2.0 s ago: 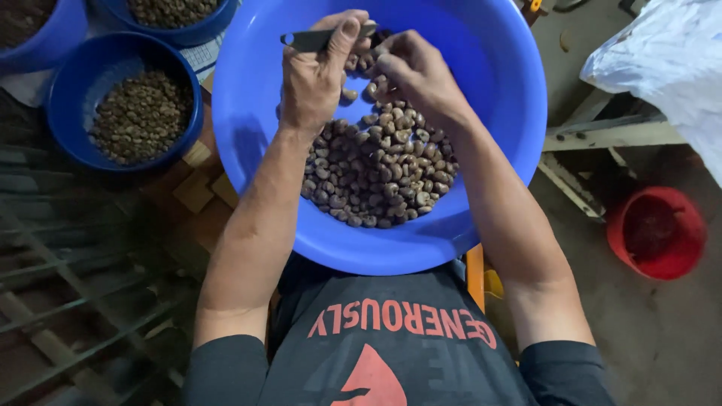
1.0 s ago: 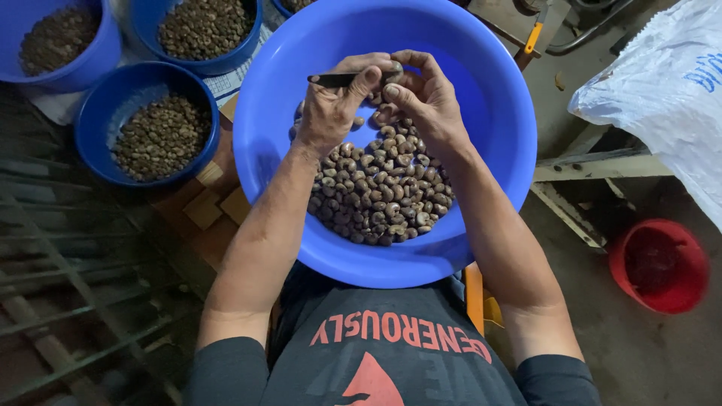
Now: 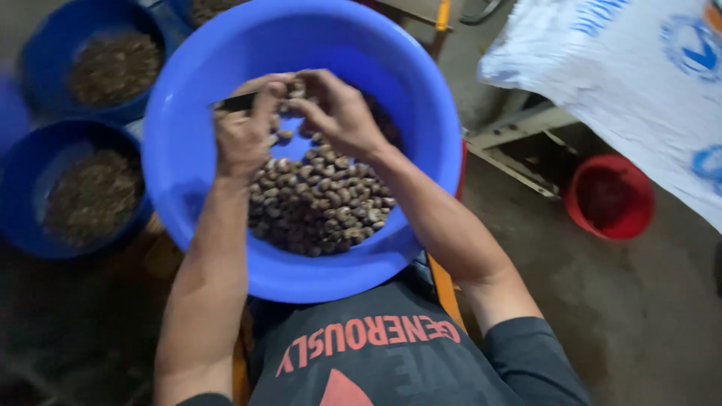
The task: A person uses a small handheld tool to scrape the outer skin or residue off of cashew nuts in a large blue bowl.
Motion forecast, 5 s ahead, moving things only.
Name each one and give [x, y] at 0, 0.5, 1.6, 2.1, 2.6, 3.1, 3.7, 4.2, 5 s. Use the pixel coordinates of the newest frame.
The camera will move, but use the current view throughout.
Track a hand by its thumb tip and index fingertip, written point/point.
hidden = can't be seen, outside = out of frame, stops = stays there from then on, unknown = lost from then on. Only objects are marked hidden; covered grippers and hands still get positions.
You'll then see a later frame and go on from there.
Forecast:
small dark metal scraping knife: [248, 101] [256, 101] [224, 89] [230, 90] [235, 90] [254, 99] [241, 100] [251, 100] [253, 103]
left hand: [275, 83]/[285, 78] [278, 85]/[286, 76] [253, 74]/[260, 72] [253, 79]/[264, 69] [252, 79]/[261, 67] [274, 78]/[281, 66] [269, 79]/[283, 73] [277, 81]/[288, 74] [282, 82]/[289, 77]
right hand: [291, 103]/[292, 83] [311, 81]/[291, 77] [468, 145]/[465, 157] [320, 99]/[326, 91] [296, 120]/[300, 118] [298, 79]/[287, 76] [297, 79]/[297, 80] [298, 85]/[298, 79] [289, 101]/[289, 79]

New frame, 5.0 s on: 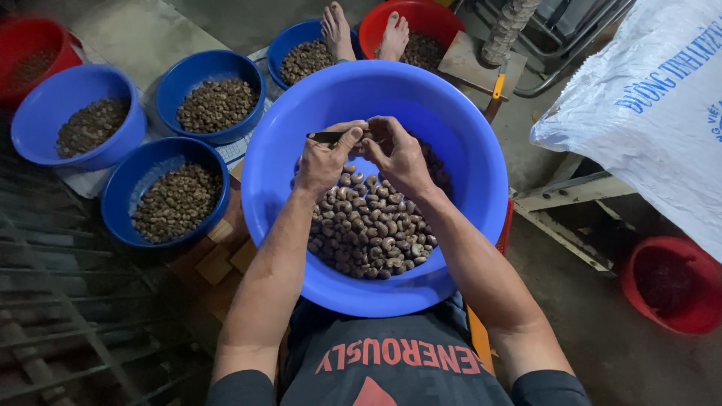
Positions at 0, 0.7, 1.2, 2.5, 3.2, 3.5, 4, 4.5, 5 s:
small dark metal scraping knife: [336, 136] [340, 138] [331, 134] [331, 132] [334, 128] [337, 131] [327, 134] [328, 133] [321, 126]
brown cashew nut: [367, 134] [368, 136] [364, 130] [377, 124] hidden hidden hidden hidden hidden
left hand: [363, 123]/[368, 120] [364, 127]/[367, 125] [355, 122]/[362, 119] [352, 121]/[358, 120] [359, 122]/[362, 122] [359, 125]/[364, 122] [345, 125]/[347, 122] [340, 120]/[345, 118] [344, 114]/[351, 108]
right hand: [363, 139]/[367, 123] [360, 145]/[370, 130] [362, 135]/[361, 132] [373, 127]/[374, 119] [508, 189]/[510, 203] [521, 183]/[526, 179] [375, 143]/[377, 134] [360, 150]/[366, 136] [355, 130]/[355, 120]

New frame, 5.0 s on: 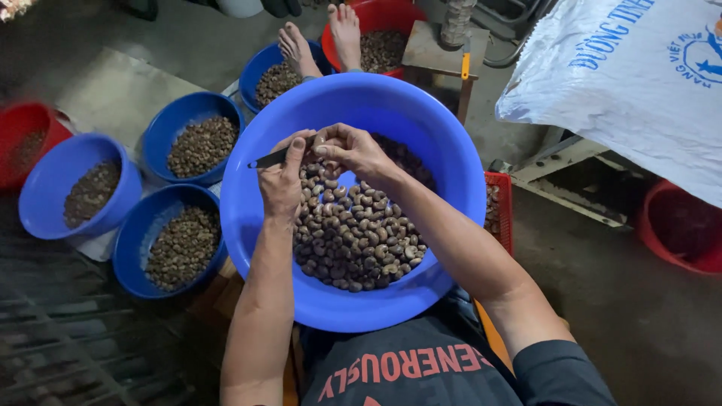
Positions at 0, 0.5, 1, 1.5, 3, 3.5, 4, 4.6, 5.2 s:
right hand: [316, 151]/[316, 140] [315, 150]/[318, 137] [314, 150]/[318, 138] [313, 155]/[318, 141] [312, 157]/[316, 140] [317, 160]/[319, 142] [316, 153]/[314, 137] [314, 152]/[310, 133] [460, 134]/[466, 117]

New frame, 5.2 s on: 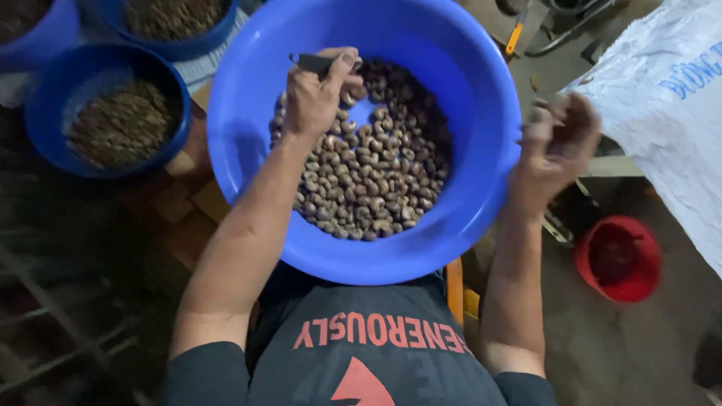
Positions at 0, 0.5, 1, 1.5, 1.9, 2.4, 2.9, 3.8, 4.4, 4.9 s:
left hand: [350, 57]/[355, 54] [352, 57]/[359, 54] [355, 58]/[359, 55] [351, 61]/[355, 55] [357, 58]/[358, 50] [358, 48]/[363, 42] [363, 49]/[372, 44] [348, 44]/[359, 43] [345, 42]/[353, 41] [354, 49]/[359, 43]
right hand: [543, 116]/[561, 99] [500, 182]/[516, 177] [428, 101]/[426, 88] [368, 127]/[362, 124] [371, 68]/[367, 65] [388, 52]/[378, 45] [377, 64]/[370, 48] stops

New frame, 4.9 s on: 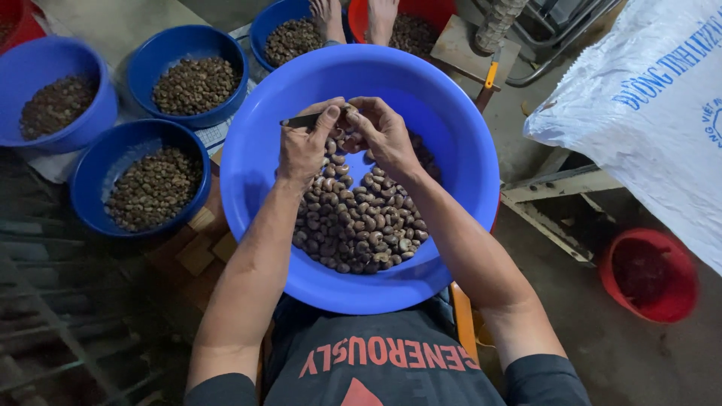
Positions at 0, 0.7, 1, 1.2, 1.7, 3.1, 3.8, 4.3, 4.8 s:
right hand: [351, 114]/[349, 103] [355, 111]/[351, 107] [358, 108]/[349, 107] [361, 106]/[351, 108] [362, 104]/[354, 110] [361, 107]/[360, 103] [503, 153]/[507, 157] [470, 82]/[472, 74] [370, 150]/[368, 142]

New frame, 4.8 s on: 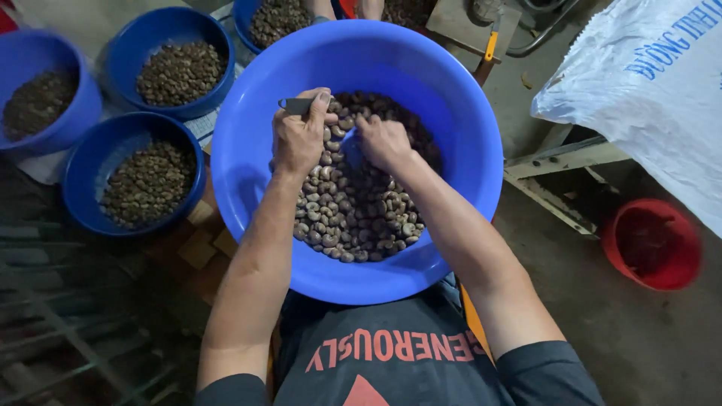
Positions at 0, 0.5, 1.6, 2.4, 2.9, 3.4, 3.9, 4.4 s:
left hand: [325, 93]/[331, 92] [327, 95]/[332, 93] [329, 86]/[340, 84] [328, 87]/[338, 83] [334, 96]/[345, 91] [332, 96]/[341, 89] [330, 96]/[338, 89] [335, 97]/[346, 90]
right hand: [366, 135]/[364, 127] [342, 132]/[344, 117] [343, 106]/[344, 86] [346, 101]/[350, 81] [340, 111]/[347, 82] [337, 116]/[348, 87] [342, 114]/[348, 84] [347, 106]/[350, 88]

